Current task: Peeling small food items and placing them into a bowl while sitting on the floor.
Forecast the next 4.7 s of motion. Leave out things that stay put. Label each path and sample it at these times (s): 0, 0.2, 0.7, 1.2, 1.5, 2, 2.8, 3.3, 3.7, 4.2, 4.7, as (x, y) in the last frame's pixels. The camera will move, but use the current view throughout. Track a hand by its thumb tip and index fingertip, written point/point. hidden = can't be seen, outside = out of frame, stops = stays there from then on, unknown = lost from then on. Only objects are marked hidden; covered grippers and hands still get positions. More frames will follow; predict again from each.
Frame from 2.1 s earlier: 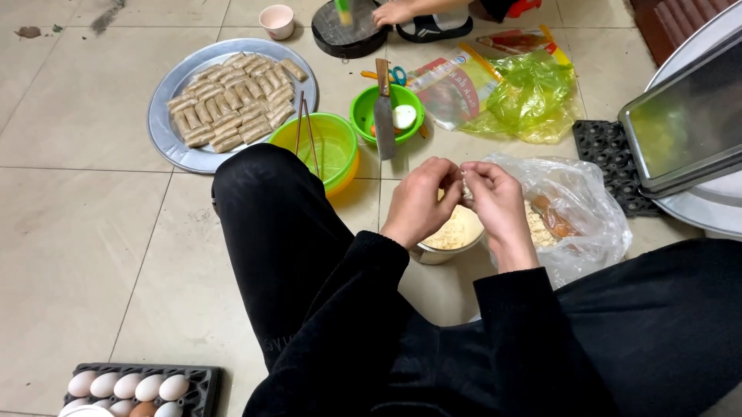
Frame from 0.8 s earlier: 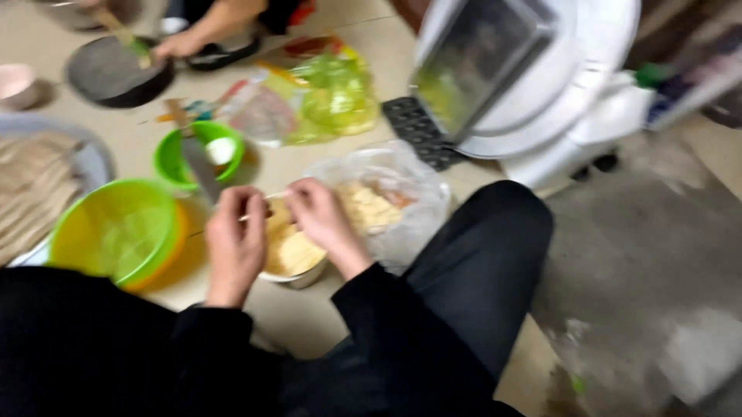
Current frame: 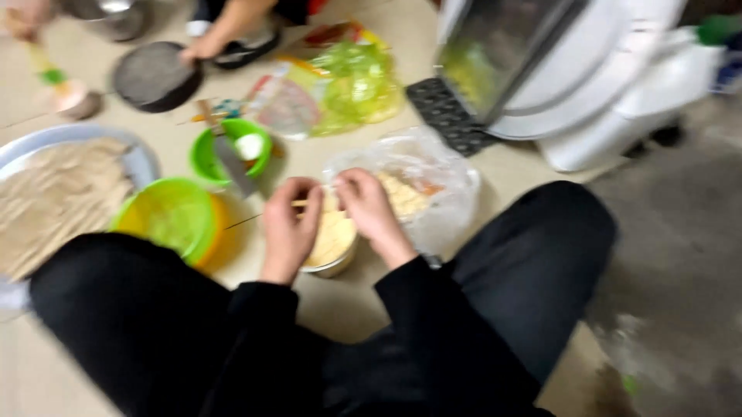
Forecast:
clump of pale shredded food: hidden hidden (356, 176) (344, 187) (344, 187) (345, 187) (355, 183) (349, 186) (344, 188) (337, 192) (335, 188)
left hand: (314, 190)/(315, 188) (335, 188)/(336, 185) (314, 185)/(320, 188) (330, 190)/(332, 191) (326, 187)/(329, 191) (327, 191)/(329, 194) (322, 192)/(326, 195) (327, 193)/(327, 196) (328, 195)/(327, 197) (330, 199)/(328, 200) (327, 192)/(328, 193)
right hand: (337, 181)/(330, 182) (348, 180)/(344, 183) (356, 172)/(349, 182) (347, 177)/(342, 189) (362, 167)/(356, 177) (350, 173)/(344, 184) (359, 169)/(352, 179) (339, 181)/(336, 190) (339, 185)/(339, 186) stops

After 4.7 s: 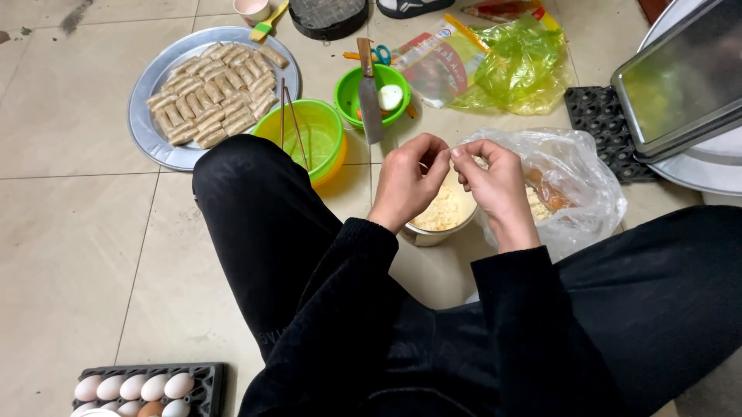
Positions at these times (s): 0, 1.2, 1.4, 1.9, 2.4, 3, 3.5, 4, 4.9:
clump of pale shredded food: (451, 155) (464, 171) (457, 172) (464, 167) (457, 153) (448, 153) (451, 153) (452, 148) (448, 152)
right hand: (459, 153)/(455, 156) (482, 131)/(458, 139) (463, 149)/(454, 141) (466, 148)/(451, 146) (463, 145)/(451, 155) (454, 152)/(449, 157) stops

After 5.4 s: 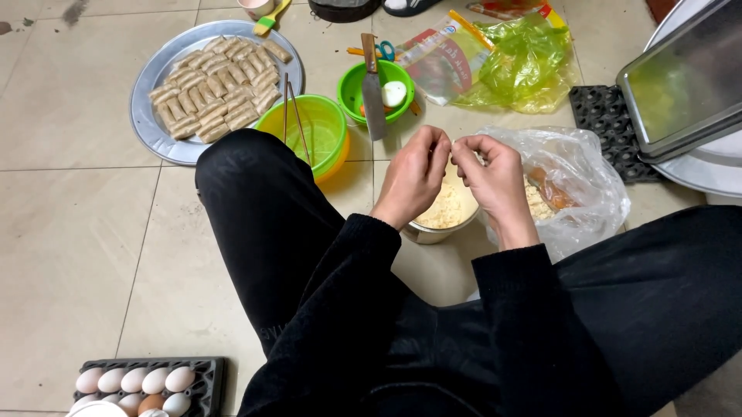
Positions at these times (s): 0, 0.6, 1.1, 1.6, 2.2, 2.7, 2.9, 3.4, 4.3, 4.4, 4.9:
clump of pale shredded food: (453, 148) (461, 144) (473, 163) (465, 152) (465, 156) (456, 161) (466, 154) (469, 150) (450, 149) stops
right hand: (458, 153)/(455, 154) (467, 144)/(459, 152) (483, 127)/(467, 135) (471, 145)/(465, 134) (471, 151)/(466, 133) (466, 150)/(463, 130) (472, 148)/(467, 129) (479, 143)/(471, 130) (455, 147)/(453, 147) stops

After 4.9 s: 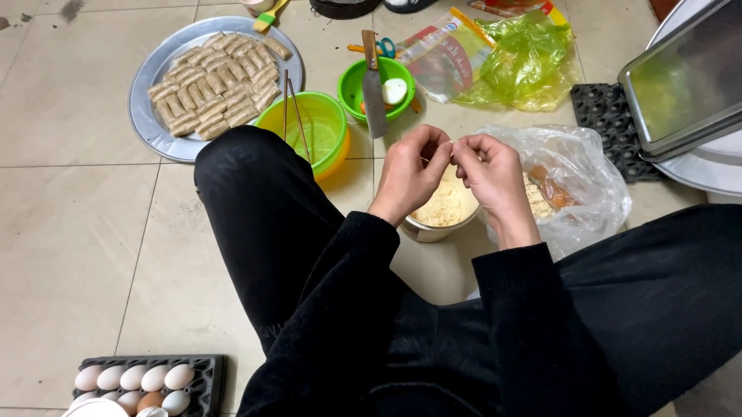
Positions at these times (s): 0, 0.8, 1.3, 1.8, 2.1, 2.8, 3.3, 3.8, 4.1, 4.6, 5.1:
clump of pale shredded food: (452, 148) (452, 150) (461, 142) (458, 147) (464, 146) (468, 143) (472, 140) (472, 167) (474, 167) (467, 167) (466, 157)
left hand: (448, 147)/(446, 150) (449, 154)/(446, 155) (447, 152)/(446, 149) (450, 153)/(448, 153) (443, 148)/(441, 151) (449, 154)/(444, 155) (435, 142)/(435, 144) (450, 152)/(449, 141) (446, 146)/(446, 142) (446, 146)/(449, 150) (435, 133)/(437, 138)
right hand: (457, 148)/(453, 150) (458, 153)/(453, 155) (466, 143)/(462, 145) (461, 145)/(457, 149) (467, 141)/(459, 147) (458, 150)/(452, 155) (471, 144)/(464, 148) (486, 128)/(454, 150) (491, 125)/(457, 141) (490, 126)/(463, 130) (470, 153)/(470, 131)

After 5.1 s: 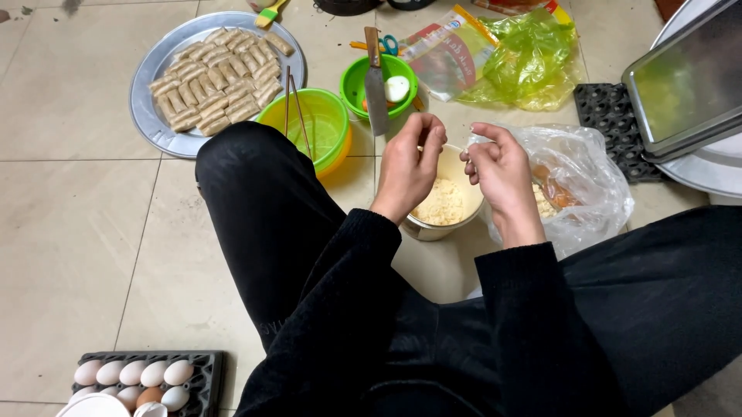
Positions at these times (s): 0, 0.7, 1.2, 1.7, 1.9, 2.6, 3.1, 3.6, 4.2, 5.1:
clump of pale shredded food: (470, 155) (473, 157) (474, 160) (466, 157) (474, 163) (463, 145) (459, 149) (457, 147) (460, 144) (471, 139)
left hand: (439, 131)/(442, 135) (447, 141)/(447, 144) (450, 144)/(447, 147) (456, 152)/(454, 152) (450, 146)/(453, 142) (445, 141)/(446, 140) (444, 140)/(446, 143) (448, 147)/(448, 151) (450, 149)/(450, 152) (449, 145)/(446, 146)
right hand: (474, 151)/(474, 129) (476, 149)/(474, 127) (480, 149)/(474, 125) (474, 153)/(472, 124) (479, 148)/(469, 134) (467, 144)/(461, 149) (463, 152)/(458, 153) (464, 148)/(462, 145) (465, 147)/(461, 148) (474, 143)/(469, 145)

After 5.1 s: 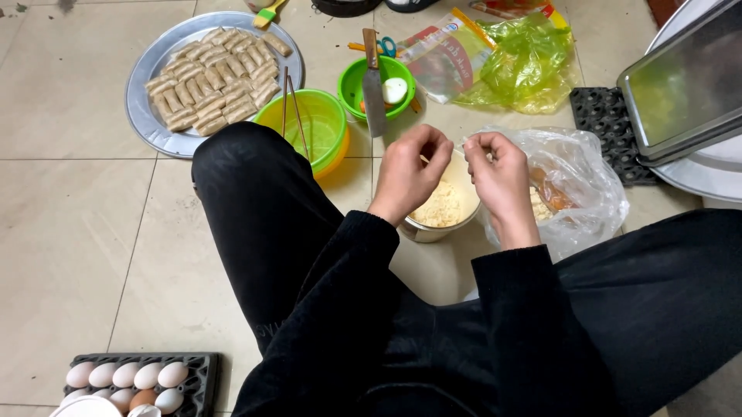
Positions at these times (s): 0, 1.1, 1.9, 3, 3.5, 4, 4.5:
clump of pale shredded food: (467, 141) (474, 141) (469, 175) (457, 150) (464, 146) (471, 148) (454, 151)
left hand: (446, 147)/(443, 148) (448, 145)/(444, 152) (456, 163)/(460, 160) (440, 141)/(442, 142) (442, 144)/(441, 145) (434, 136)/(436, 136) (446, 148)/(447, 151)
right hand: (470, 145)/(465, 147) (478, 141)/(473, 149) (487, 126)/(463, 134) (461, 147)/(457, 149) (466, 146)/(462, 149) (473, 145)/(469, 149) (458, 150)/(454, 151)

